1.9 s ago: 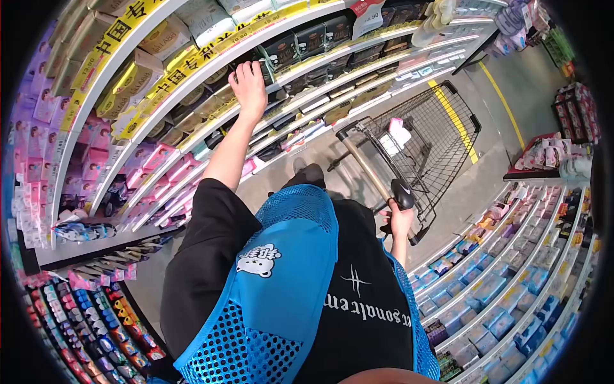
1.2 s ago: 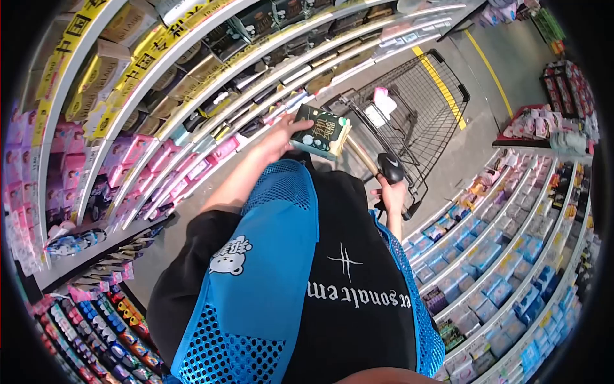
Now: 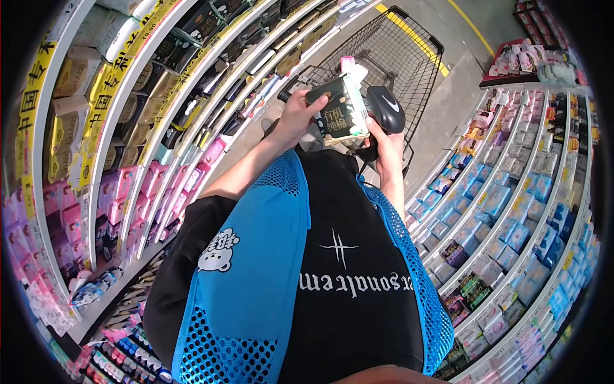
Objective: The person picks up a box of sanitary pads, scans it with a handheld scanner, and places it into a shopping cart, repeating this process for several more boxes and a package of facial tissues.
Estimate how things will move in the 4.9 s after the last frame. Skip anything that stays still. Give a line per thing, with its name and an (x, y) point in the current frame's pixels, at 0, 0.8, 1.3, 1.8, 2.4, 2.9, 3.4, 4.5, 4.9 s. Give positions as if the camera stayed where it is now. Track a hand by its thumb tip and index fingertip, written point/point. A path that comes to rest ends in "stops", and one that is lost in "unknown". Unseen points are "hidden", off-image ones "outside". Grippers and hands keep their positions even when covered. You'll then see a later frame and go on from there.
wire shopping cart: (379, 77) (379, 77) (379, 77) (379, 77) (379, 77) (387, 75) (398, 82) (399, 78) (401, 72)
black handheld barcode scanner: (385, 109) (356, 121) (348, 131) (349, 130) (352, 129) (385, 143) (389, 150) (391, 149) (392, 142)
dark green sanitary pad box: (339, 109) (308, 112) (303, 105) (311, 95) (317, 90) (316, 56) (367, 49) (392, 60) (392, 60)
left hand: (323, 97)/(321, 93) (293, 91)/(316, 97) (292, 85)/(308, 85) (299, 82)/(287, 82) (302, 80)/(288, 80) (284, 59)/(279, 60) (347, 59)/(327, 38) (323, 122)/(318, 107) (326, 117)/(321, 103)
right hand: (368, 120)/(369, 114) (341, 139)/(340, 126) (337, 152)/(339, 145) (342, 152)/(346, 147) (346, 149)/(349, 148) (374, 154)/(375, 155) (377, 156)/(377, 160) (378, 154)/(378, 158) (381, 148)/(381, 149)

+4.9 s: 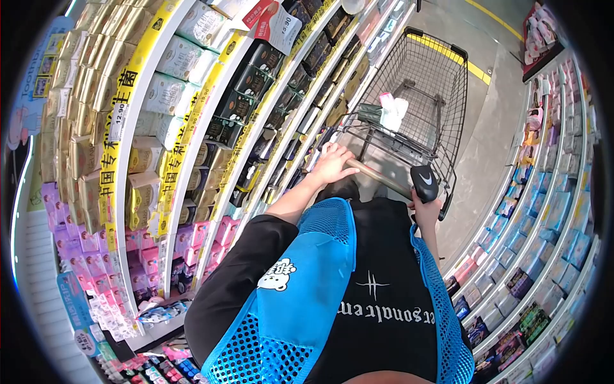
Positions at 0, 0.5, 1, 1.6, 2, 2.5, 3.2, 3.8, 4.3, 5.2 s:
wire shopping cart: (414, 109) (418, 97) (418, 76) (419, 44) (413, 22) (408, 10) (408, 10) (409, 5) (416, 5) outside
black handheld barcode scanner: (424, 182) (429, 164) (436, 136) (448, 98) (453, 73) (454, 55) (450, 47) (451, 36) stops
navy and gold pad pack: hidden hidden hidden hidden hidden hidden hidden outside (373, 0) (340, 9)
left hand: (357, 171)/(352, 159) (361, 160)/(356, 146) (373, 135)/(362, 127) (387, 94)/(375, 88) (394, 67)/(382, 64) (395, 49)/(385, 46) outside outside outside (329, 1)/outside
right hand: (413, 191)/(414, 191) (419, 174)/(421, 176) (430, 147)/(429, 151) (442, 106)/(441, 109) (447, 79)/(446, 83) (449, 60)/(448, 64) (447, 54)/(447, 60) (449, 43)/(447, 49) stops

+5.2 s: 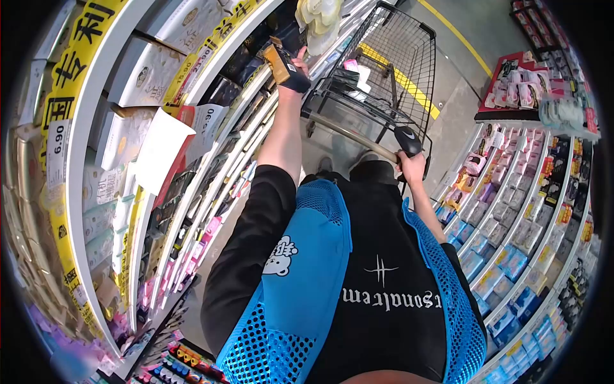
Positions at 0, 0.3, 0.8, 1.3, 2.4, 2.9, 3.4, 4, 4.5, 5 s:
wire shopping cart: (381, 79) (381, 75) (380, 73) (382, 78) (379, 80) (388, 100) stops
black handheld barcode scanner: (408, 141) (407, 141) (407, 141) (405, 147) (400, 131) (366, 85) (388, 87) (365, 168) (386, 151) (390, 147)
navy and gold pad pack: (286, 67) (286, 60) (291, 51) (301, 56) (294, 116) (292, 149) (312, 152) (319, 165) (294, 163) (287, 162)
navy and gold pad pack: (288, 34) (288, 34) (292, 22) (289, 22) (294, 72) (321, 104) (337, 89) (347, 113) (328, 117) (322, 121)
left hand: (274, 55)/(305, 50) (277, 49)/(302, 44) (281, 39)/(306, 36) (292, 45)/(299, 44) (276, 92)/(275, 92) (287, 118)/(284, 114) (303, 106)/(308, 105) (330, 115)/(337, 111) (291, 118)/(313, 120) (285, 130)/(305, 114)
right hand: (400, 152)/(399, 158) (400, 151)/(398, 155) (400, 152)/(397, 156) (397, 158)/(396, 164) (395, 146)/(394, 148) (354, 95)/(353, 93) (359, 101)/(367, 93) (362, 161)/(363, 143) (372, 171)/(375, 165) (374, 168)/(379, 155)

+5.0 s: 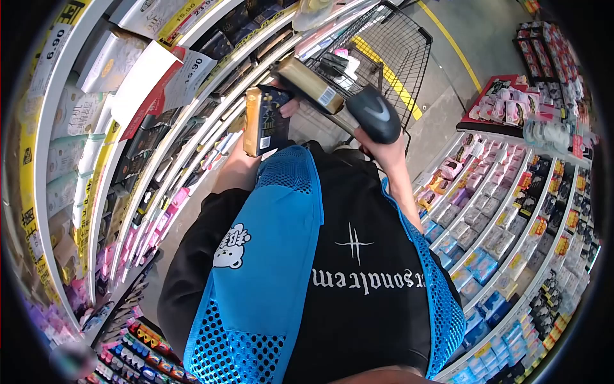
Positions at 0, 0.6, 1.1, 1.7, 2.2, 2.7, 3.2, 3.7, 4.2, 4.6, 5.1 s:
wire shopping cart: (379, 67) (379, 67) (379, 67) (379, 67) (379, 67) (379, 67) (379, 67) (398, 82) (394, 77) (396, 74) (397, 65)
black handheld barcode scanner: (374, 114) (388, 96) (412, 108) (408, 101) (377, 96) (360, 137) (372, 143) (395, 147) (396, 152) (396, 151) (402, 149)
navy and gold pad pack: (267, 120) (316, 125) (315, 118) (295, 112) (311, 104) (318, 97) (332, 100) (347, 49) (358, 88) (368, 91) (368, 91)
navy and gold pad pack: (309, 84) (361, 96) (389, 96) (377, 93) (369, 85) (361, 77) stops
left hand: (271, 87)/(293, 74) (309, 86)/(326, 101) (308, 94)/(318, 99) (277, 88)/(312, 96) (292, 84)/(324, 85) (309, 77)/(325, 83) (329, 80)/(346, 88) (353, 47)/(345, 35) (364, 84)/(360, 80) (344, 56)/(339, 54) (314, 90)/(305, 90)
right hand: (356, 133)/(362, 122) (368, 101)/(373, 104) (397, 97)/(398, 102) (392, 101)/(390, 101) (363, 112)/(366, 109) (351, 157)/(356, 152) (362, 160)/(366, 157) (384, 156)/(384, 158) (388, 158)/(385, 162) (388, 159)/(386, 160) (393, 155)/(390, 154)

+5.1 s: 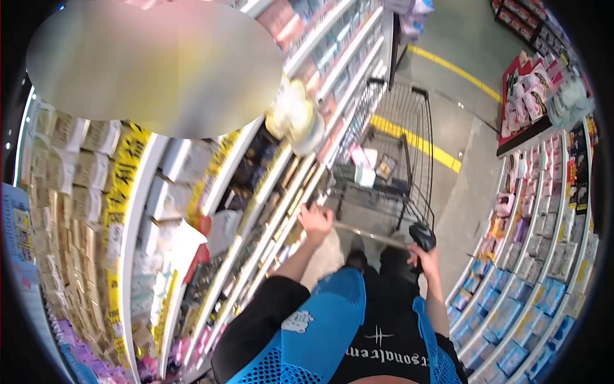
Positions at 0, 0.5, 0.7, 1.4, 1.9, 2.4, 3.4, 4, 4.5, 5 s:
wire shopping cart: (386, 161) (397, 153) (404, 147) (424, 125) (434, 116) (438, 101) (443, 88) (449, 86) stops
black handheld barcode scanner: (422, 236) (430, 224) (439, 215) (463, 183) (480, 171) (485, 155) (487, 141) (488, 132) stops
left hand: (329, 211)/(323, 212) (343, 207)/(335, 210) (353, 201)/(342, 203) (383, 172)/(365, 173) (405, 166)/(389, 168) (415, 140)/(402, 140) (422, 129)/(412, 125) (427, 125)/(419, 119) (434, 132)/(425, 118) (429, 123)/(419, 111)
right hand: (414, 246)/(413, 245) (424, 233)/(424, 234) (433, 226)/(433, 228) (461, 193)/(460, 192) (477, 179)/(475, 180) (480, 162)/(479, 162) (484, 147)/(483, 150) (486, 138)/(485, 142) stops

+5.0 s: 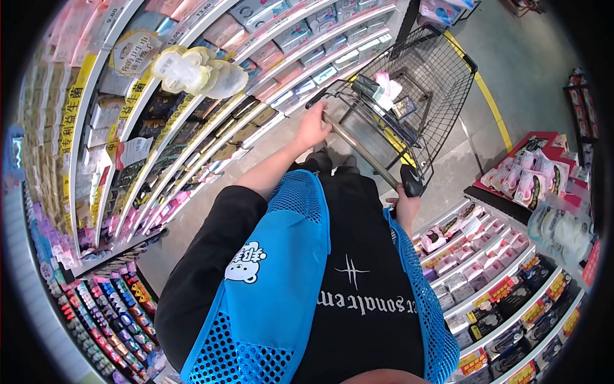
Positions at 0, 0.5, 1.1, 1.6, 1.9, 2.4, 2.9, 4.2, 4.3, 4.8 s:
wire shopping cart: (405, 98) (406, 97) (403, 91) (401, 87) (402, 86) (403, 90) (408, 101) (429, 172) (432, 179) (426, 196)
black handheld barcode scanner: (411, 180) (414, 179) (417, 179) (417, 178) (419, 177) (426, 172) (427, 180) (387, 245) (384, 248) (361, 249)
left hand: (330, 125)/(328, 106) (341, 122)/(337, 113) (327, 89)/(319, 81) (327, 98)/(326, 93) (327, 98)/(327, 93) (334, 95)/(329, 91) (333, 106)/(329, 95) (340, 128)/(341, 127) (345, 132)/(342, 131) (355, 132)/(351, 128)
right hand: (401, 184)/(400, 186) (402, 182)/(402, 183) (405, 181)/(404, 180) (406, 179)/(406, 179) (408, 178)/(407, 178) (414, 174)/(413, 174) (416, 184)/(415, 187) (373, 241)/(376, 242) (370, 244)/(372, 244) (350, 243)/(347, 244)

